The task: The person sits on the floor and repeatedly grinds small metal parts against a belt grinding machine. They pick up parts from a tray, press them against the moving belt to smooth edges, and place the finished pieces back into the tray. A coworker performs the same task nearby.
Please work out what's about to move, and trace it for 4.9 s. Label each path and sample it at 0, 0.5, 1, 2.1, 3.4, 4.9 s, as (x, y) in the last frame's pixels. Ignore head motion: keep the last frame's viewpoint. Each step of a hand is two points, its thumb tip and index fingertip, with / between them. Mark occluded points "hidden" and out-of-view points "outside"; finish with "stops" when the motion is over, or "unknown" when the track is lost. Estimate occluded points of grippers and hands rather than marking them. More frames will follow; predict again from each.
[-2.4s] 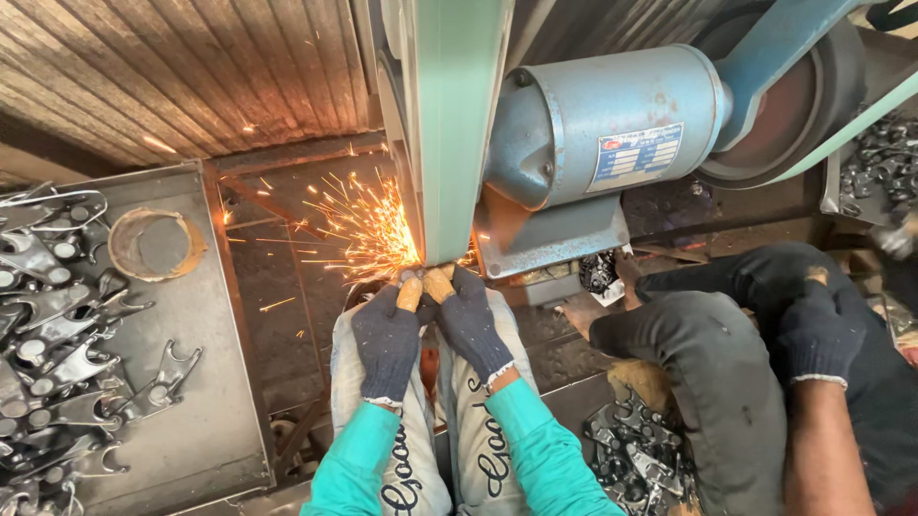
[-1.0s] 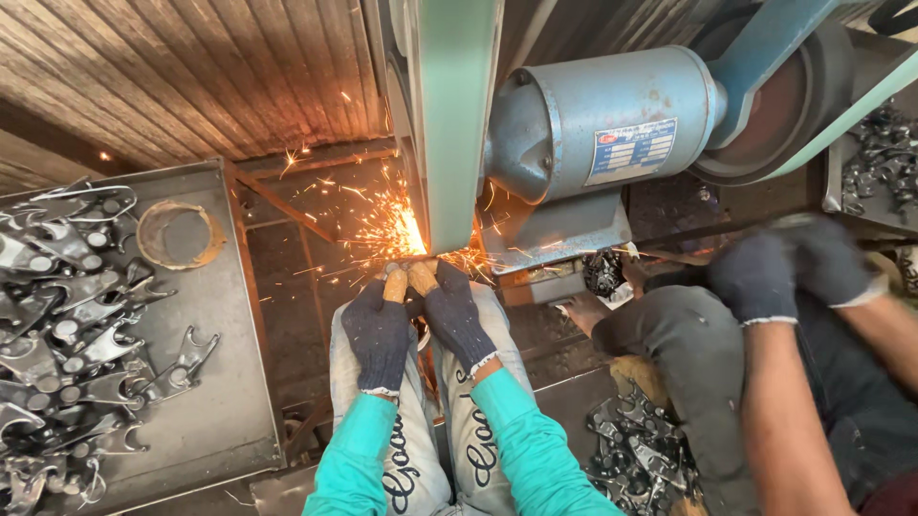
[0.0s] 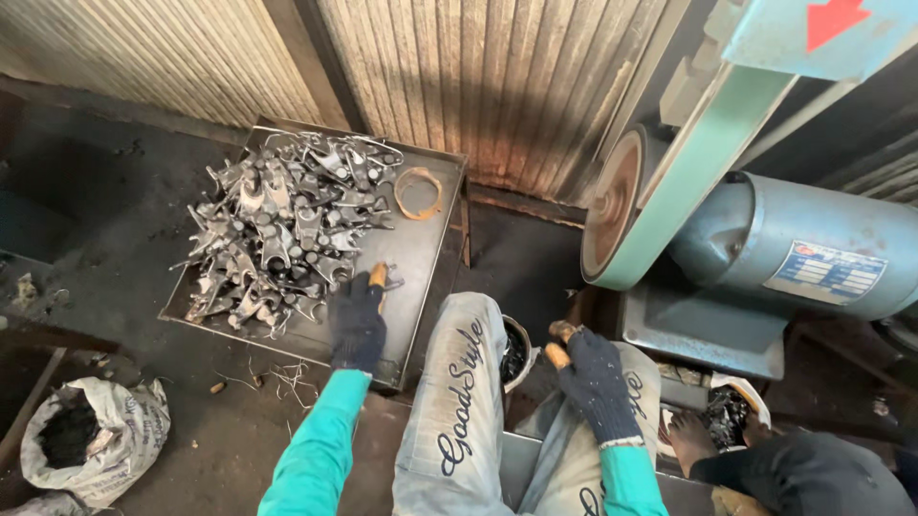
forked metal part: (382, 281) (534, 362) (573, 325) (573, 305) (564, 295) (569, 336)
left hand: (382, 293)/(381, 268) (523, 373)/(516, 326) (558, 340)/(555, 319) (564, 307)/(558, 319) (557, 295)/(554, 287) (561, 348)/(571, 304)
right hand: (552, 348)/(557, 328) (534, 378)/(534, 349) (580, 342)/(572, 334) (579, 322)/(573, 317) (568, 311)/(563, 310) (576, 341)/(567, 346)

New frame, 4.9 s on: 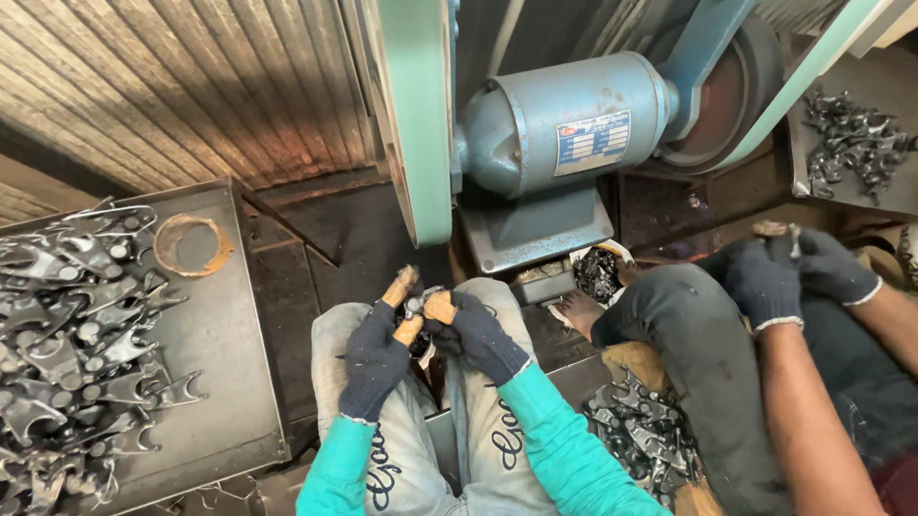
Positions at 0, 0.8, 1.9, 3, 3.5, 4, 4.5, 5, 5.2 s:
forked metal part: (419, 302) (428, 265) (411, 265) (401, 260) hidden hidden hidden hidden hidden
left hand: (416, 319)/(404, 273) (416, 274)/(415, 279) (397, 279)/(397, 290) (387, 271)/(390, 266) (219, 374)/(196, 348) (219, 409)/(178, 379) (227, 388)/(175, 364) (239, 359)/(155, 362) (238, 366)/(179, 345)
right hand: (430, 301)/(427, 309) (436, 268)/(426, 268) (421, 274)/(414, 276) (409, 271)/(402, 272) (425, 307)/(422, 281) (414, 318)/(412, 300) stops

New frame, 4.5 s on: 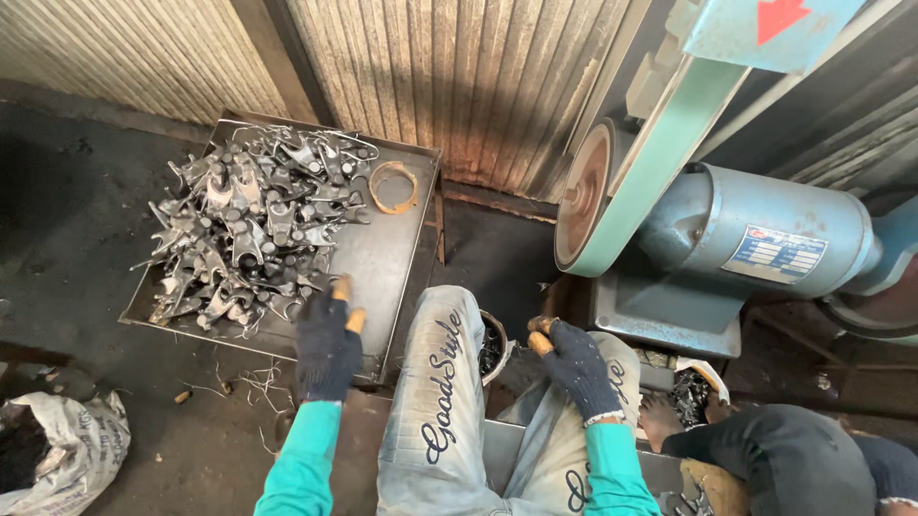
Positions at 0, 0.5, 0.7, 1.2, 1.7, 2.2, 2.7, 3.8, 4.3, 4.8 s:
forked metal part: hidden hidden hidden (501, 331) (560, 328) (569, 286) (562, 288) (546, 284) (539, 325) (561, 303)
left hand: (363, 311)/(342, 273) (380, 295)/(329, 264) (377, 299)/(350, 261) (486, 339)/(479, 311) (537, 342)/(530, 311) (557, 296)/(554, 287) (547, 299)/(543, 309) (528, 284)/(527, 276) (527, 336)/(531, 300) (541, 313)/(535, 302)
right hand: (533, 337)/(533, 323) (529, 336)/(530, 322) (530, 335)/(531, 321) (522, 362)/(523, 337) (553, 342)/(543, 337) (567, 303)/(556, 298) (559, 305)/(549, 302) (541, 302)/(537, 295) (551, 338)/(536, 336) (557, 317)/(548, 310)

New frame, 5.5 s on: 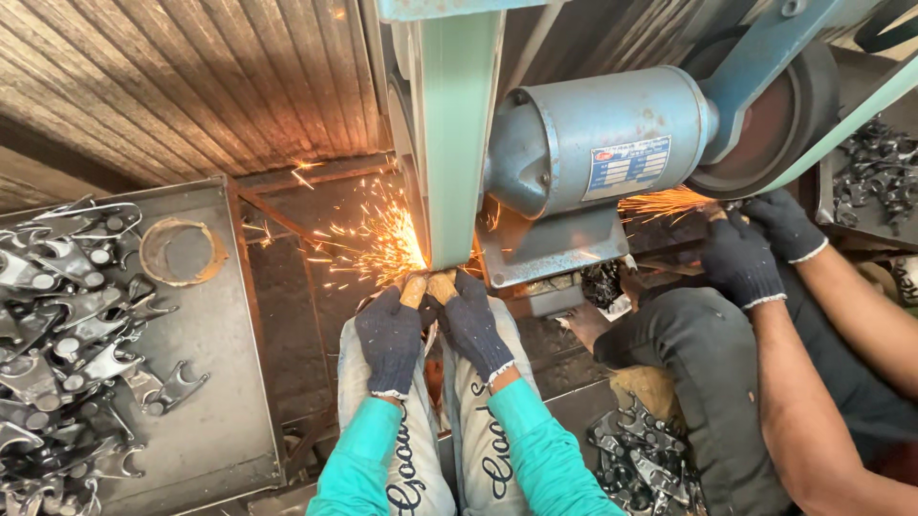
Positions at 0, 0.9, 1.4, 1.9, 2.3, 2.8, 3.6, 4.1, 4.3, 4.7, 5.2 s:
forked metal part: (427, 272) (416, 270) (410, 269) (403, 268) (397, 289) hidden hidden hidden hidden hidden hidden
forked metal part: (174, 390) (174, 390) (174, 390) (174, 390) (174, 390) (143, 389) (437, 359) (436, 282) (433, 274) (427, 277) (413, 273)
left hand: (414, 293)/(417, 288) (398, 306)/(400, 291) (390, 295)/(390, 294) (388, 281)/(388, 285) (380, 301)/(369, 282) (185, 399)/(160, 364) (426, 382)/(412, 341) (426, 301)/(419, 289) (425, 282)/(427, 279) (410, 301)/(408, 305) (395, 296)/(394, 296)
right hand: (434, 282)/(426, 280) (725, 256)/(733, 254) (433, 283)/(421, 279) (414, 283)/(408, 277) (417, 300)/(421, 272) (424, 334)/(420, 307) (439, 362)/(430, 358) (446, 295)/(435, 293) (442, 278)/(435, 280) (437, 285)/(432, 283) (423, 285)/(416, 286)

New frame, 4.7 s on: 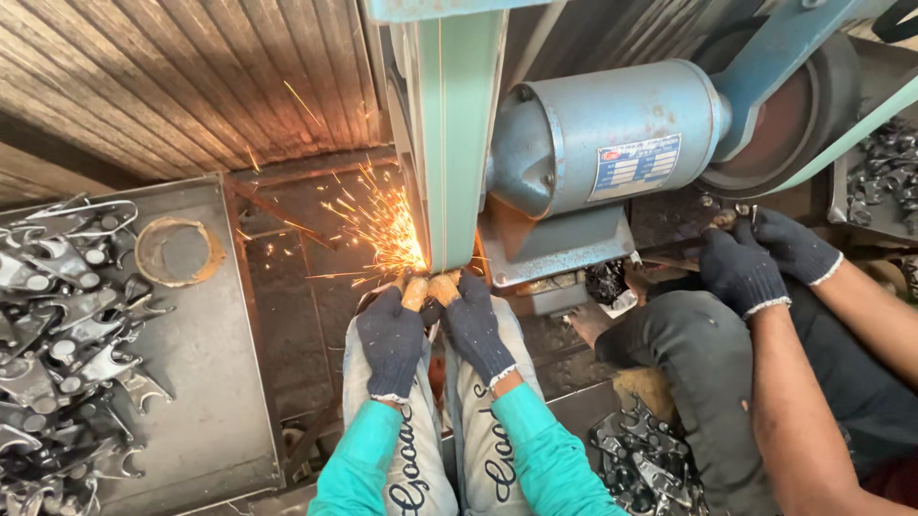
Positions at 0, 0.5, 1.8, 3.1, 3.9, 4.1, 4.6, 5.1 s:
forked metal part: (429, 275) (414, 271) (435, 277) (421, 275) (408, 272) (404, 271) hidden hidden
forked metal part: (141, 387) (141, 387) (141, 387) (141, 387) (141, 387) (141, 387) (141, 387) (158, 375)
left hand: (412, 299)/(410, 303) (396, 295)/(395, 294) (423, 297)/(416, 285) (407, 289)/(413, 299) (393, 296)/(394, 294) (391, 288)/(393, 294) (329, 317)/(299, 293) (170, 376)/(95, 362)
right hand: (439, 283)/(434, 281) (425, 284)/(418, 284) (444, 287)/(431, 284) (430, 284)/(422, 277) (415, 279)/(405, 277) (410, 281)/(402, 278) (418, 316)/(422, 287) (421, 329)/(418, 304)

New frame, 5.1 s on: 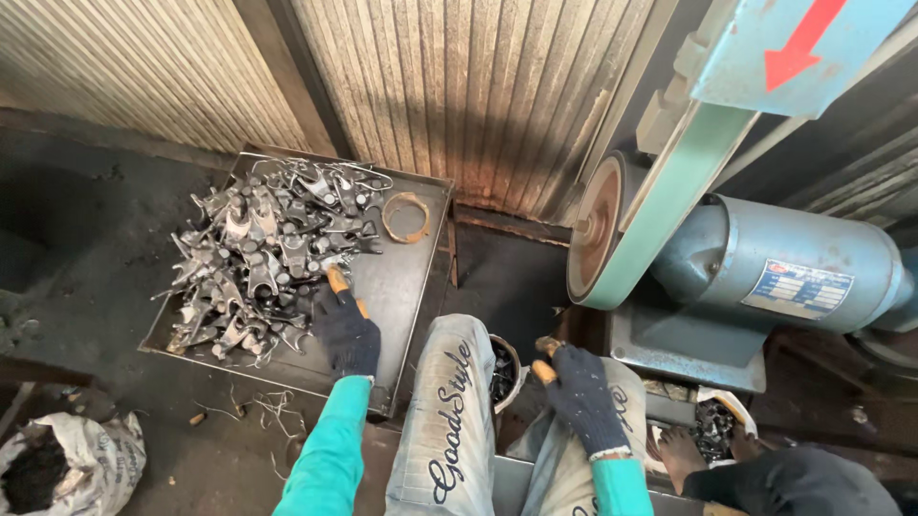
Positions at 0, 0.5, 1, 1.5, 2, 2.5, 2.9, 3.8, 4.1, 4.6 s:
forked metal part: (356, 299) (366, 299) (536, 366) (572, 354) (572, 325) (565, 325) (560, 324) (552, 317) stops
left hand: (358, 306)/(331, 271) (390, 316)/(371, 286) (518, 367)/(521, 352) (551, 366)/(549, 342) (562, 329)/(560, 335) (553, 328)/(552, 336) (546, 328)/(540, 332) (532, 325)/(527, 331) (532, 325)/(533, 323) (533, 315)/(532, 313)
right hand: (541, 366)/(546, 346) (534, 371)/(538, 352) (544, 386)/(543, 362) (573, 366)/(563, 356) (577, 335)/(566, 335) (567, 342)/(561, 338) (563, 344)/(558, 337) (555, 340)/(550, 328) (554, 338)/(550, 326) (546, 333)/(544, 327)

